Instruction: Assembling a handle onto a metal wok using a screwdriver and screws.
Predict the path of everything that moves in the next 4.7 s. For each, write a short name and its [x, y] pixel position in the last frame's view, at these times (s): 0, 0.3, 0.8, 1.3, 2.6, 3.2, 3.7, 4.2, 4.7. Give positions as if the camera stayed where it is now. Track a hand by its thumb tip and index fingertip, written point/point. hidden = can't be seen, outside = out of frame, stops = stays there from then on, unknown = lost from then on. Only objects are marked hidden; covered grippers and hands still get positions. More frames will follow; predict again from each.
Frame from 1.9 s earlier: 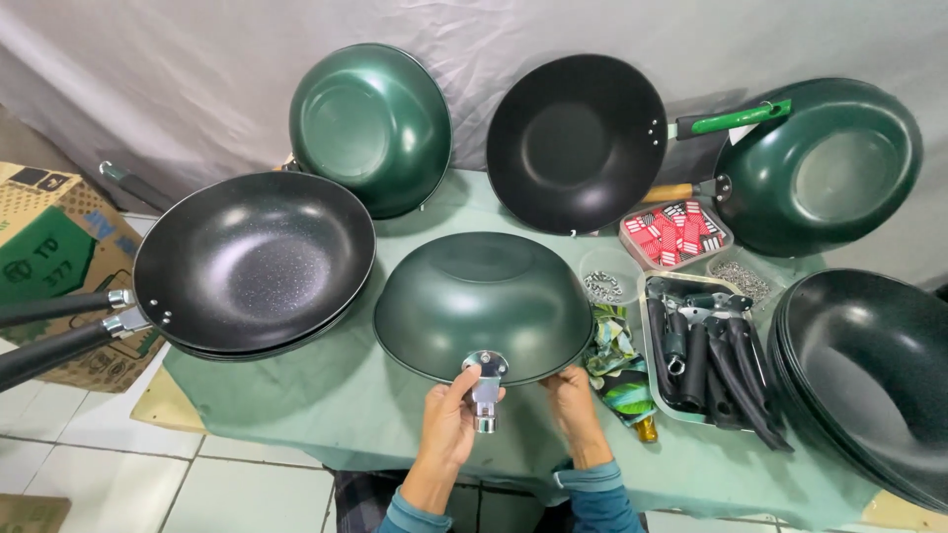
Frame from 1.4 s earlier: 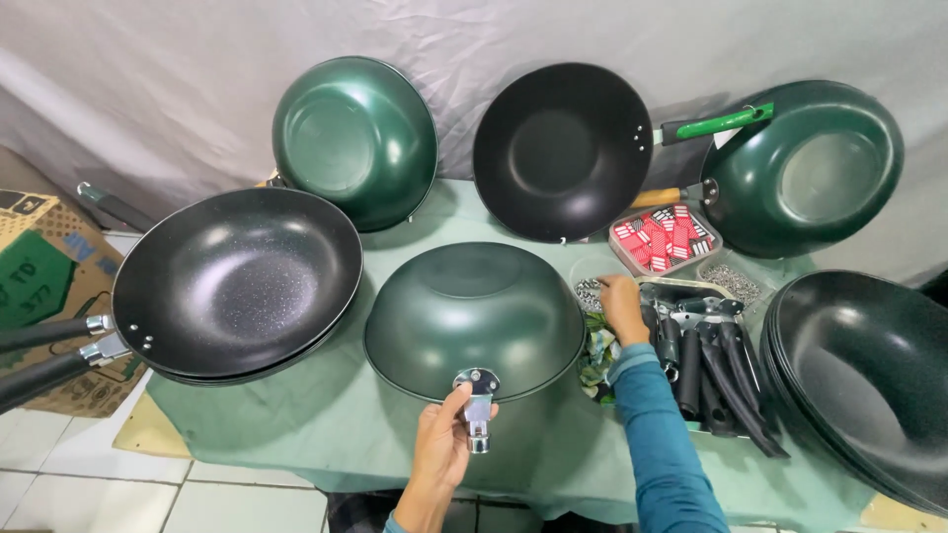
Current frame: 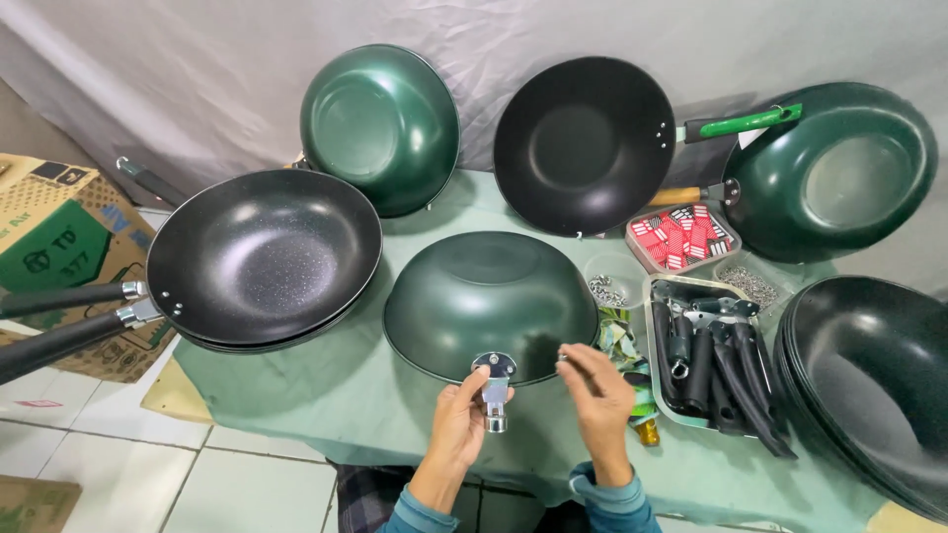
small silver nut: [563, 355] [505, 371] [507, 372] [504, 372] [508, 370] [512, 370] [517, 365] [523, 366] [521, 374]
left hand: [485, 369]/[498, 382] [486, 372]/[498, 381] [487, 370]/[502, 379] [486, 368]/[498, 377] [485, 367]/[497, 378] [489, 372]/[502, 383] [476, 370]/[493, 369] [484, 373]/[476, 388] [481, 381]/[475, 399]
right hand: [561, 368]/[566, 350] [511, 384]/[507, 368] [515, 383]/[509, 368] [510, 379]/[513, 371] [554, 380]/[519, 357] [615, 287]/[607, 281] [618, 283]/[615, 283] [612, 278]/[612, 278] [613, 276]/[606, 262]

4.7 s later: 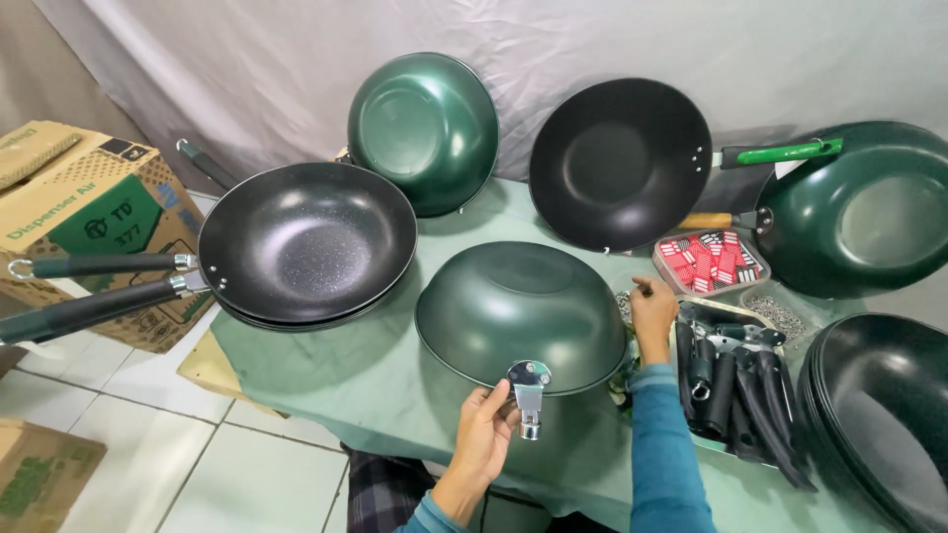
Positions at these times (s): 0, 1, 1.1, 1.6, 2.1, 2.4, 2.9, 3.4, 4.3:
chrome handle bracket: [529, 397] [539, 417] [539, 418] [525, 404] stops
small silver nut: [544, 379] [553, 396] [554, 396] [539, 384] stops
left hand: [503, 382]/[496, 399] [516, 398]/[514, 393] [516, 399]/[513, 393] [501, 388]/[496, 384] stops
right hand: [639, 293]/[633, 279] [532, 407]/[535, 394] [530, 405]/[533, 390] [531, 405]/[525, 383] [554, 405]/[551, 395] [675, 367]/[666, 350] [647, 306]/[638, 297] [657, 303]/[637, 291] [635, 298]/[625, 296]

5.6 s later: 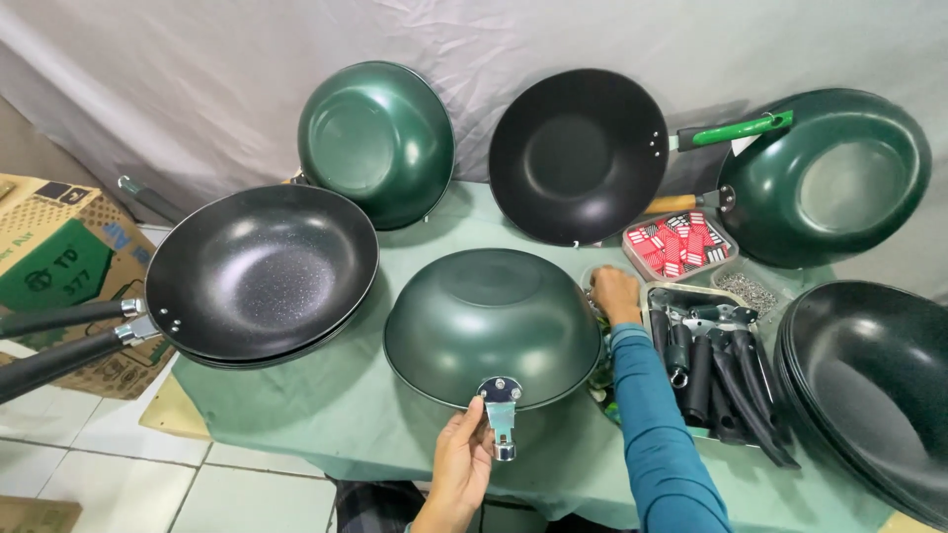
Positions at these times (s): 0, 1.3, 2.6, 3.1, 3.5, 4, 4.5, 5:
chrome handle bracket: [501, 416] [513, 449] [515, 435] [509, 430] [508, 427] [507, 427] [502, 423] [505, 419]
right hand: [599, 285]/[593, 284] [487, 405]/[501, 421] [492, 403]/[487, 405] [487, 403]/[473, 392] [485, 402]/[485, 398] [490, 395]/[472, 397] [499, 400]/[470, 388] [517, 392]/[505, 410]

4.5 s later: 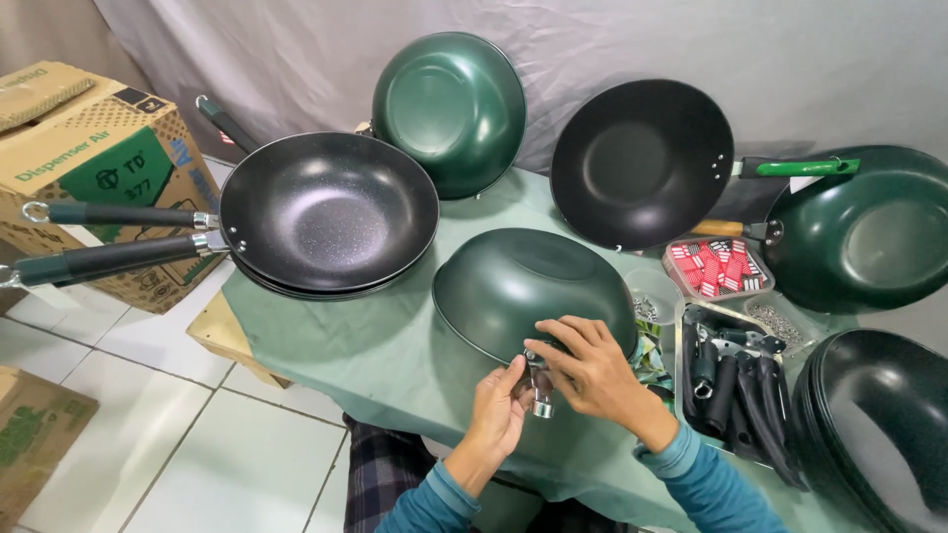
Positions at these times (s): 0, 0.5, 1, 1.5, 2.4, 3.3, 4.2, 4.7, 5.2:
green wok with black speckled interior: [535, 302] [534, 305] [535, 307] [529, 310] [529, 331] [569, 341] [540, 339] stops
chrome handle bracket: [541, 386] [541, 385] [539, 390] [528, 392] [513, 425] [457, 371] [418, 290] [424, 282] [423, 281]
small silver nut: hidden hidden hidden [547, 376] [532, 405] hidden hidden hidden hidden
left hand: [519, 357]/[523, 371] [520, 361]/[518, 376] [520, 367]/[523, 379] [509, 372]/[506, 386] [463, 397]/[425, 355] [452, 372]/[459, 321] [452, 357]/[460, 365] [455, 332]/[448, 349] [598, 459]/[607, 456]
right hand: [552, 360]/[529, 343] [568, 357]/[554, 371] [580, 368]/[549, 379] [631, 376]/[640, 369] [611, 402]/[579, 418] [587, 401]/[595, 386] [633, 403]/[632, 385] [642, 392]/[638, 373] [656, 449]/[660, 431]

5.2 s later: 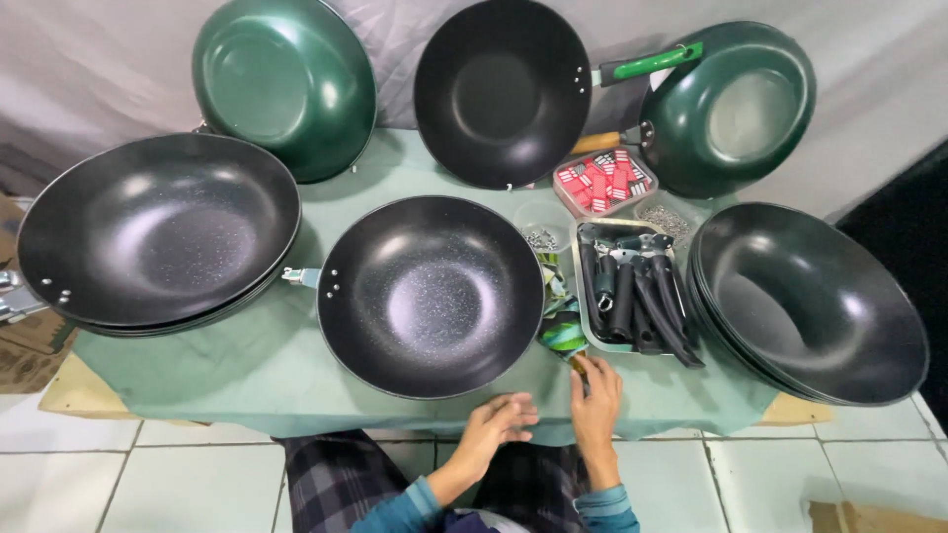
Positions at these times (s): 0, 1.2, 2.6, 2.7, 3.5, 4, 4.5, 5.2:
green wok with black speckled interior: [431, 296] [431, 296] [460, 299] stops
chrome handle bracket: [304, 277] [304, 277] [313, 279] [315, 281] stops
yellow-handled screwdriver: [579, 363] hidden [410, 272] [410, 273] [405, 272] stops
left hand: [517, 403]/[528, 396] [390, 406]/[405, 408] [341, 287]/[339, 285] [342, 289]/[340, 286] [343, 291]/[342, 293] stops

